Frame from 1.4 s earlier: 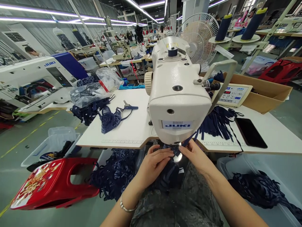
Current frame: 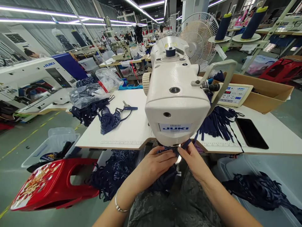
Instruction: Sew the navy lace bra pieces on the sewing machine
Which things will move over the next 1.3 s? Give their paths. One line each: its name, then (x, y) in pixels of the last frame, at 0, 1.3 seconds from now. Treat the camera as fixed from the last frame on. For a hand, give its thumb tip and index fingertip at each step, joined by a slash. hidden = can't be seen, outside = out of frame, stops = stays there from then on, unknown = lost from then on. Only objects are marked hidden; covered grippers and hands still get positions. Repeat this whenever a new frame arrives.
navy lace bra: (166, 177) (175, 177)
left hand: (170, 164)/(180, 160) (176, 160)/(178, 153)
right hand: (179, 147)/(178, 142) (176, 137)/(171, 136)

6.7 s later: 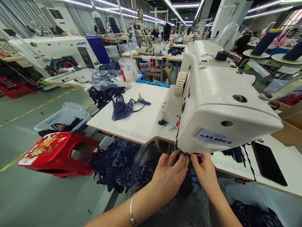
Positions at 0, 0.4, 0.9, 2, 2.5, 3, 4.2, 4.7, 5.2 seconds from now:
navy lace bra: (188, 182) (189, 184) (188, 181) (181, 179) hidden hidden (163, 164) (178, 162) (180, 164)
left hand: (185, 167)/(188, 158) (186, 168)/(188, 157) (187, 167)/(187, 156) (172, 192)/(172, 164) (103, 130)/(105, 131) (138, 149)/(137, 156) (147, 155)/(160, 140) (173, 169)/(183, 162) (175, 168)/(185, 163)

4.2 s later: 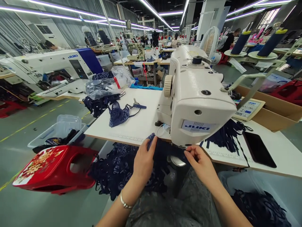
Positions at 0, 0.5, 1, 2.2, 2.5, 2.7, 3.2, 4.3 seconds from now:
navy lace bra: (161, 161) (175, 158) (177, 159) (178, 155) stops
left hand: (146, 155)/(156, 139) (171, 165)/(180, 157) (172, 163)/(181, 158) (174, 162)/(182, 156) stops

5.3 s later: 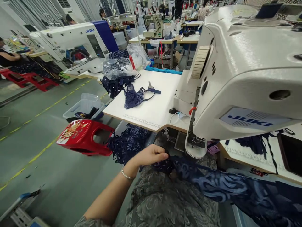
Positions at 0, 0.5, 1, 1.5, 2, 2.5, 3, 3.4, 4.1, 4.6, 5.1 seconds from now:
navy lace bra: (217, 184) (225, 176) (213, 168) (195, 171) (197, 175) (199, 171) (208, 170) (193, 171) (196, 171) (176, 160) (174, 159)
left hand: (169, 156)/(156, 160) (133, 141)/(133, 142) (159, 131)/(159, 133) (191, 155)/(192, 156) (191, 159)/(196, 157) (196, 160)/(197, 158) (200, 167)/(198, 166) (188, 162)/(187, 159) (197, 170)/(196, 173) (200, 173)/(199, 170) (201, 175)/(202, 168)

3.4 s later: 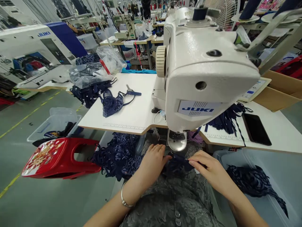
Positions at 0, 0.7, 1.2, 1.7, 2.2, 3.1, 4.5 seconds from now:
navy lace bra: (178, 165) (181, 164) (161, 159) (158, 158) (157, 158) (180, 151) (171, 140)
left hand: (173, 157)/(173, 154) (182, 163)/(182, 166) (183, 166)/(182, 163) (184, 167)/(184, 160) (183, 164)/(183, 163) (178, 147)/(178, 141) (182, 149)/(182, 139)
right hand: (190, 160)/(187, 164) (184, 160)/(178, 158) (185, 163)/(188, 165) (186, 165)/(189, 169) (186, 163)/(189, 164) (184, 144)/(184, 145) (183, 125)/(179, 124)

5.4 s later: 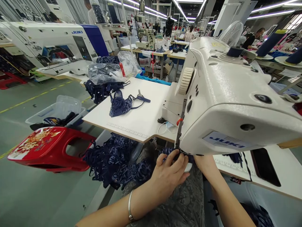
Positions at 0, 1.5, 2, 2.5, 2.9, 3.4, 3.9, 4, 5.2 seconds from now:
navy lace bra: (175, 156) (185, 194) (157, 172) (157, 172) (157, 172) hidden hidden hidden hidden
navy lace bra: (251, 220) (251, 220) (251, 220) (246, 204) (195, 204) (169, 183) (183, 186) (187, 181) (191, 179)
left hand: (186, 170)/(187, 159) (164, 167)/(163, 163) unknown

